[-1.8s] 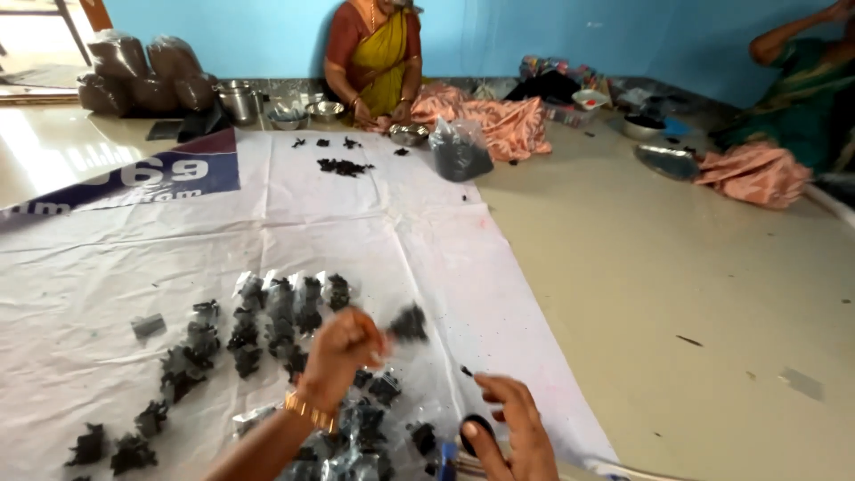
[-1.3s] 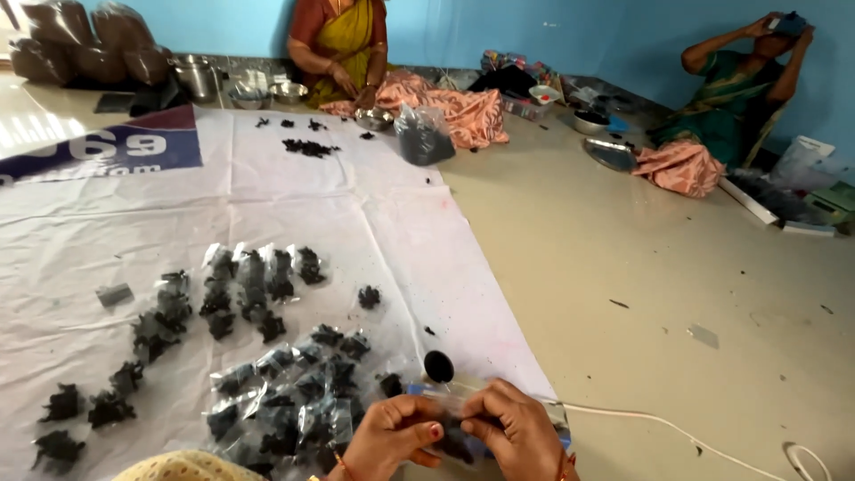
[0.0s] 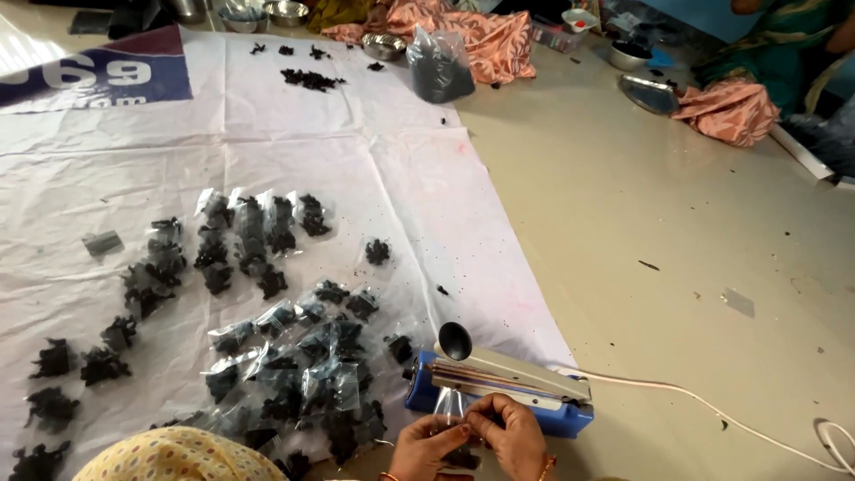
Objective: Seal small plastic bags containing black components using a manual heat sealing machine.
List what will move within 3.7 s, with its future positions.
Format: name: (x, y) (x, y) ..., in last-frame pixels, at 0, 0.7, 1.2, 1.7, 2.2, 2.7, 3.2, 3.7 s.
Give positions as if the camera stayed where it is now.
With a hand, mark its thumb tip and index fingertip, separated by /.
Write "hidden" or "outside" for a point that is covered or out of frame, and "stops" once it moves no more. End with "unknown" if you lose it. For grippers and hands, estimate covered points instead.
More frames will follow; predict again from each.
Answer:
small clear bag of black components: (456, 430) (452, 407) (457, 415) (459, 415) (462, 417) (462, 419) (460, 418) (449, 417)
left hand: (464, 423)/(463, 424) (461, 392)/(463, 398) (465, 394)/(464, 399) (464, 404)/(465, 401) (466, 405)/(466, 398) (461, 408)/(459, 407) (458, 405)/(458, 404) (440, 416)/(438, 410)
right hand: (472, 417)/(473, 416) (399, 307)/(411, 333) (385, 331)/(405, 354) (391, 324)/(409, 348) (388, 330)/(406, 354) (388, 327)/(407, 353) (392, 326)/(410, 349) (465, 295)/(467, 320)

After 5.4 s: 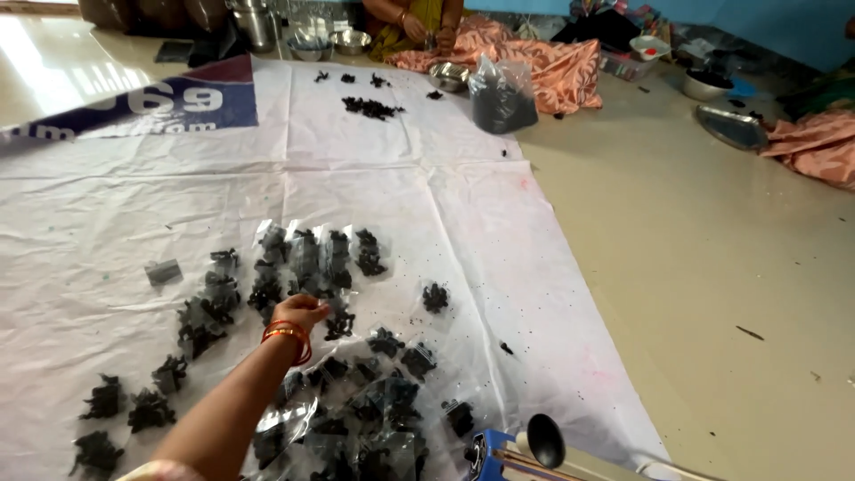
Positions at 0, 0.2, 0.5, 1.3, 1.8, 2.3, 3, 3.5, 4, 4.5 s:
small clear bag of black components: (338, 322) (366, 341) outside outside outside outside outside outside outside outside
blue manual heat sealer with lever: (568, 466) (568, 466) (568, 466) (568, 466) (568, 466) (568, 466) (568, 466) outside outside outside
left hand: (329, 310)/(323, 308) (348, 334)/(350, 328) outside/(436, 478) outside outside outside outside outside outside outside

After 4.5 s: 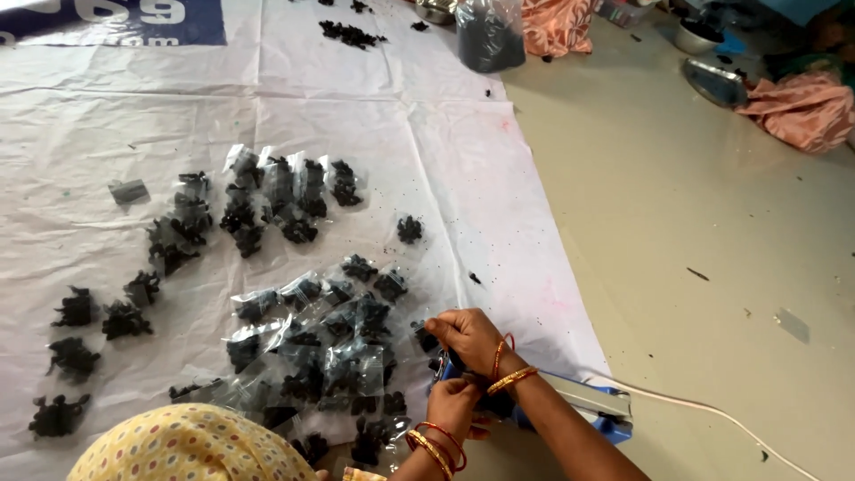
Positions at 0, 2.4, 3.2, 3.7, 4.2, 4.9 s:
small clear bag of black components: (247, 238) (247, 238) (263, 274) (224, 333) (232, 333) (512, 415)
small clear bag of black components: (238, 215) (238, 215) (238, 215) (267, 215) (283, 254) (283, 254)
left hand: (476, 382)/(486, 384) (263, 275)/(253, 277) (237, 277)/(230, 272) (215, 327)/(214, 311) (246, 317)/(242, 315) (471, 381)/(481, 380)
right hand: (426, 320)/(447, 345) (398, 382)/(395, 366) (335, 258)/(334, 246) (303, 262)/(267, 235) (246, 359)/(261, 300) (553, 426)/(558, 403)

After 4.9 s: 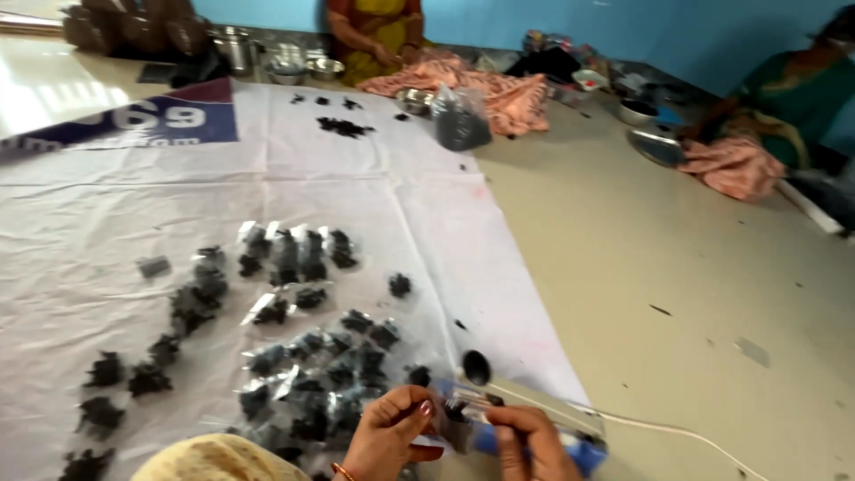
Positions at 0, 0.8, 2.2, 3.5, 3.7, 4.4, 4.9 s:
small clear bag of black components: (453, 421) (476, 443) (460, 425) (452, 447) (460, 445) (457, 449) (450, 446)
left hand: (426, 403)/(435, 401) (453, 429)/(464, 428) (446, 399)/(449, 402) (454, 410)/(466, 414) (454, 407)/(464, 414) (454, 409)/(464, 418) (447, 404)/(458, 413)
right hand: (491, 431)/(494, 411) (479, 466)/(500, 424) (478, 412)/(473, 410) (456, 446)/(455, 424) (455, 453)/(462, 428) (446, 462)/(445, 450) (459, 454)/(469, 436)

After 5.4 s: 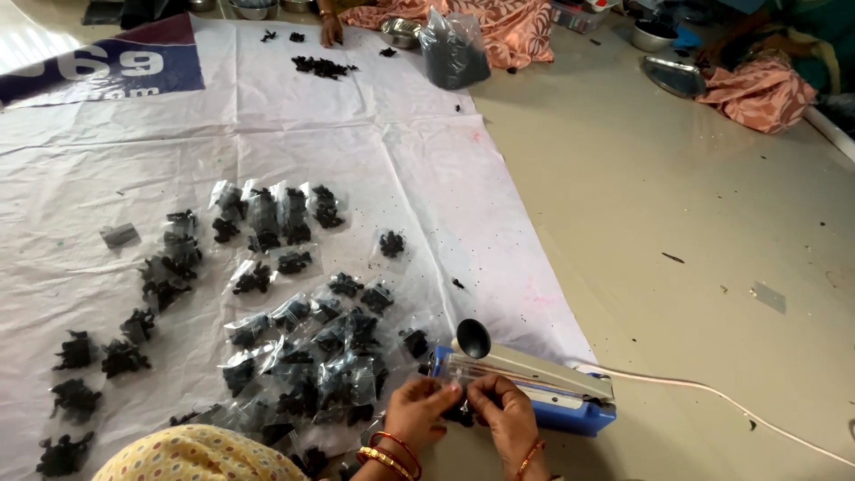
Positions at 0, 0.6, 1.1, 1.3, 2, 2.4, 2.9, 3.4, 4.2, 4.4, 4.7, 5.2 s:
small clear bag of black components: (460, 401) (461, 391) (472, 389) (469, 388) (461, 388) (465, 389) (475, 394) (479, 400) (474, 399) (472, 400) (475, 404) (447, 418)
left hand: (446, 381)/(445, 385) (464, 402)/(465, 403) (481, 399)/(475, 400) (480, 402)/(477, 405) (470, 401)/(470, 404) (473, 398)/(474, 404) (480, 396)/(476, 409) (485, 394)/(482, 406) (484, 391)/(483, 399) (478, 393)/(479, 400) (474, 399)/(472, 406) (443, 424)/(443, 424)
right hand: (471, 392)/(472, 393) (479, 384)/(484, 383) (509, 378)/(512, 374) (482, 391)/(475, 356) (479, 410)/(459, 375) (488, 412)/(473, 386) (419, 293)/(439, 325) (403, 310)/(441, 333) (406, 310)/(432, 340) (408, 311)/(430, 341) (427, 294)/(448, 326) (485, 403)/(487, 390)

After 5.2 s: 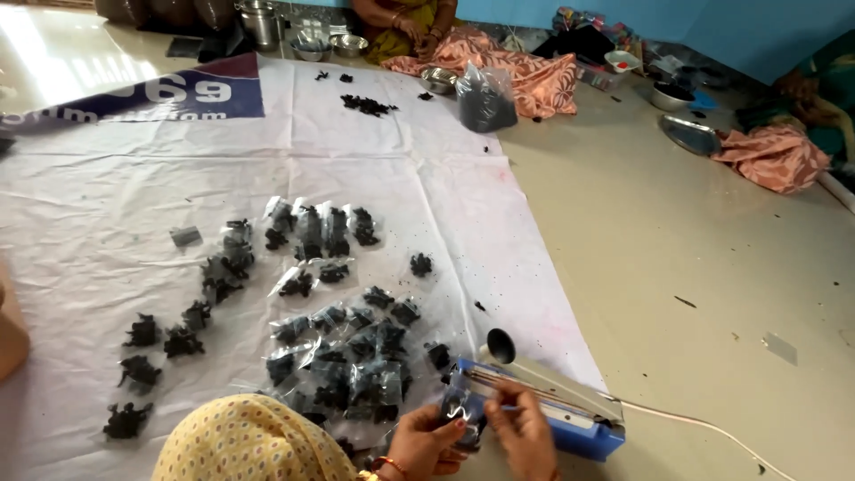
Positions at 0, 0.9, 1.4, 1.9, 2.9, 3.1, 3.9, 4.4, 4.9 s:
small clear bag of black components: (464, 412) (425, 419) hidden hidden hidden hidden hidden hidden hidden
small clear bag of black components: (295, 283) (295, 283) (295, 283) (304, 289) (343, 284) (418, 341) (515, 427) (512, 417) (509, 408)
left hand: (459, 419)/(458, 421) (413, 392)/(408, 392) (283, 295)/(276, 297) (285, 311)/(282, 297) (339, 286)/(346, 286) (409, 335)/(421, 325) (500, 403)/(507, 411) (493, 391)/(503, 401) (497, 405)/(496, 407)
right hand: (500, 397)/(501, 387) (448, 391)/(447, 397) unknown

